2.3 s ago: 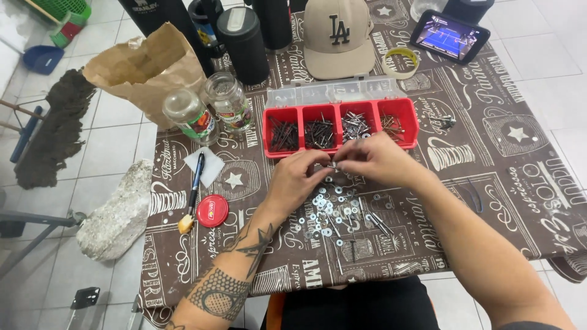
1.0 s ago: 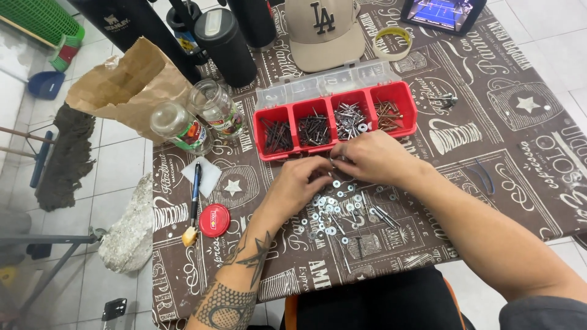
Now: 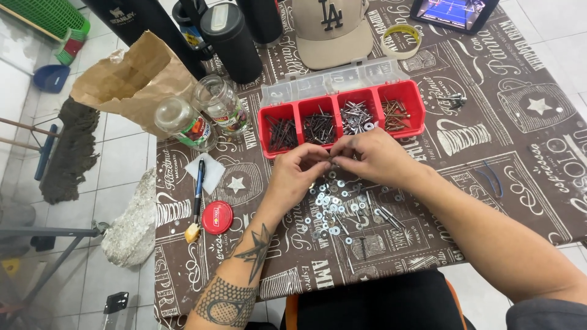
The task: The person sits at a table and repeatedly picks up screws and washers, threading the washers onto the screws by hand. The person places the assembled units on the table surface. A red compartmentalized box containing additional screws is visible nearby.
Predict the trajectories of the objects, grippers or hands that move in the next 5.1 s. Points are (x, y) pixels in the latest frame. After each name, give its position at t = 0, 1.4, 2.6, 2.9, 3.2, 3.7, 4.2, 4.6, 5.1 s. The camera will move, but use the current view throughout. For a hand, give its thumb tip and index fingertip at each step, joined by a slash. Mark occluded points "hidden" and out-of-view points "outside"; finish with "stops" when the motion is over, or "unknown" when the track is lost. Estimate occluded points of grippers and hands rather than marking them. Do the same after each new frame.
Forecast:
small silver screw: (330, 159) (353, 125) hidden hidden hidden hidden hidden hidden hidden
left hand: (332, 166)/(333, 154) (313, 151)/(312, 149) (310, 148)/(304, 163) (310, 149)/(305, 164) (311, 149)/(305, 164) (312, 149)/(306, 164) (323, 161)/(325, 158) (325, 161)/(327, 154) (325, 161)/(329, 156)
right hand: (335, 163)/(331, 157) (357, 132)/(362, 129) (323, 191)/(327, 186) (329, 188)/(319, 188) (326, 192)/(327, 189) (324, 196)/(328, 191) (333, 165)/(338, 159) (334, 166)/(336, 159) (331, 162)/(329, 155)

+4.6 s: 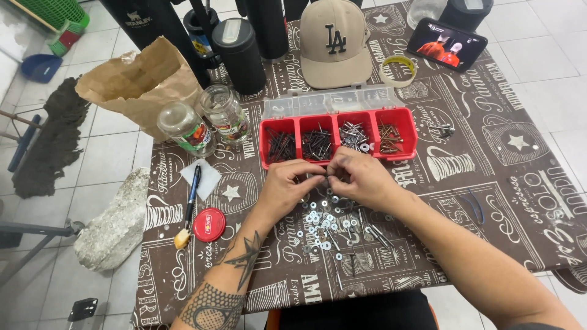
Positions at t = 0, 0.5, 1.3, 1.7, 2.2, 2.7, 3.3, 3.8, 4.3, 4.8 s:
small dark screw: (327, 174) (326, 173) (324, 174) (345, 154) (362, 141) hidden hidden hidden hidden hidden
thick silver bolt: (382, 236) (382, 236) (382, 236) (382, 236) (382, 236) (382, 236) (382, 236) (382, 236) (353, 205) (325, 175)
left hand: (324, 178)/(326, 171) (324, 178)/(328, 173) (323, 177)/(326, 173) (323, 178)/(326, 169) (321, 176)/(319, 163) (321, 173)/(316, 157) (327, 178)/(321, 160) (347, 204)/(349, 193) (368, 232)/(368, 233) (332, 179)/(324, 171)
right hand: (330, 183)/(333, 177) (329, 179)/(327, 172) (327, 179)/(324, 172) (347, 157)/(343, 152) (368, 142)/(367, 137) (337, 152)/(331, 143) (326, 174)/(324, 171) (341, 148)/(341, 147) (327, 175)/(323, 168) (328, 177)/(322, 171)

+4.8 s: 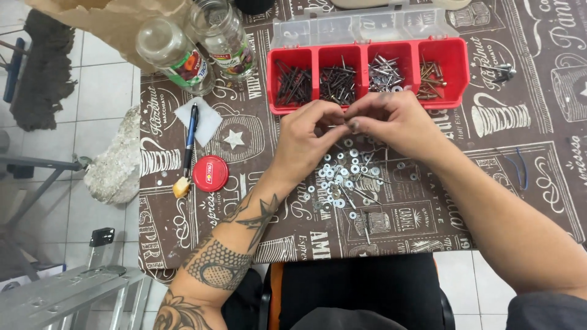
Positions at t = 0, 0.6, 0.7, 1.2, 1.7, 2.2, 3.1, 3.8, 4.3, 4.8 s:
thick silver bolt: (346, 122) (399, 80) (389, 77) hidden hidden hidden hidden hidden hidden hidden
silver bolt: hidden hidden hidden (358, 128) (399, 66) hidden hidden hidden hidden hidden
left hand: (355, 128)/(347, 117) (368, 157)/(368, 149) (371, 175)/(371, 159) (354, 136)/(356, 125) (372, 183)/(370, 171) (366, 171)/(366, 169) (358, 218)/(356, 207) (346, 118)/(346, 111) (370, 174)/(386, 169) (354, 132)/(360, 129)
right hand: (350, 125)/(344, 117) (406, 74)/(399, 73) (390, 80)/(392, 77) (364, 127)/(356, 126) (401, 69)/(401, 58) (359, 132)/(380, 144) (394, 72)/(401, 65) (358, 128)/(357, 127) (369, 102)/(374, 97) (355, 123)/(350, 123)

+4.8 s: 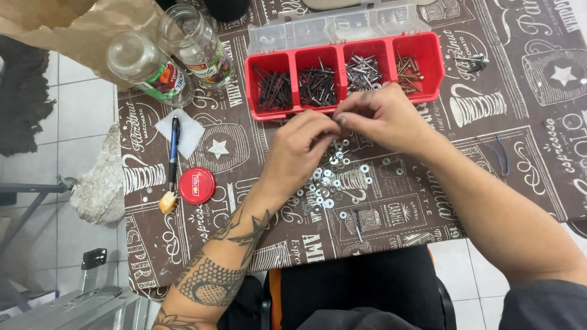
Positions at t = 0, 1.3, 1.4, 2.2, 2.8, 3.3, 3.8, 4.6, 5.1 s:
long thin silver screw: (336, 128) (335, 126) (334, 126) (335, 116) (338, 110) (336, 118) (355, 96) hidden hidden
left hand: (337, 133)/(342, 130) (334, 134)/(335, 127) (334, 132)/(333, 127) (328, 122)/(329, 116) (328, 124)/(326, 113) (331, 129)/(331, 121) (328, 124)/(329, 116) (324, 126)/(327, 118) (323, 121)/(327, 118)
right hand: (337, 124)/(332, 125) (340, 127)/(331, 123) (339, 127)/(330, 123) (346, 116)/(348, 117) (354, 105)/(350, 100) (343, 111)/(341, 110) (363, 99)/(360, 92) (354, 111)/(351, 104) (338, 153)/(337, 145)

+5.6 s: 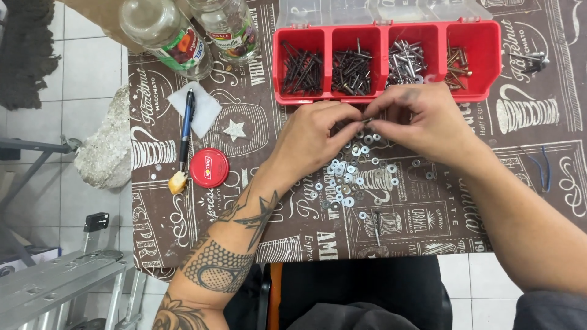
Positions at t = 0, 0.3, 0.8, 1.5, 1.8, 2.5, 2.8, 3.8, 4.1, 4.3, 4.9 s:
short silver screw: (366, 121) (404, 76) hidden hidden hidden hidden hidden hidden hidden hidden hidden
left hand: (358, 126)/(365, 121) (362, 126)/(363, 121) (348, 104)/(348, 105) (354, 105)/(359, 107) (359, 109)/(366, 103) (349, 103)/(353, 100) (355, 108)/(355, 103) (358, 166)/(362, 163) (359, 126)/(367, 124) (361, 115)/(368, 108) (361, 171)/(366, 164)
right hand: (367, 126)/(363, 118) (402, 74)/(406, 72) (341, 169)/(328, 152) (344, 149)/(344, 144) (358, 119)/(361, 113) (423, 60)/(420, 64) (417, 64)/(414, 54) (369, 119)/(365, 112) (369, 122)/(357, 116) (369, 121)/(364, 115) (369, 122)/(364, 116)

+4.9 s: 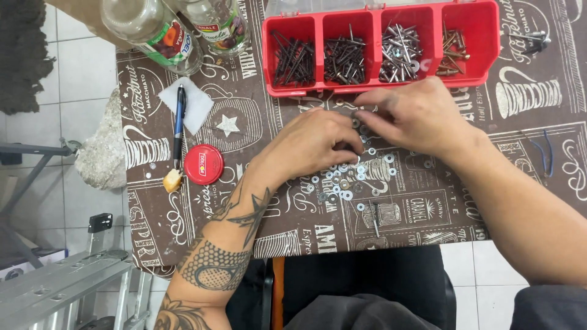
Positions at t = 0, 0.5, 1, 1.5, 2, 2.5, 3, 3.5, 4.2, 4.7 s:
left hand: (358, 163)/(363, 155) (355, 145)/(350, 136) (343, 148)/(345, 133) (350, 133)/(344, 131) (350, 130)/(344, 126) (350, 130)/(344, 127) (354, 142)/(344, 131) (365, 181)/(364, 173) (361, 184)/(361, 178) (365, 176)/(363, 172)
right hand: (365, 113)/(359, 106) (357, 126)/(360, 118) (358, 126)/(360, 117) (357, 125)/(359, 116) (358, 126)/(363, 118) (358, 125)/(363, 118) (359, 125)/(363, 120) (359, 123)/(360, 113) stops

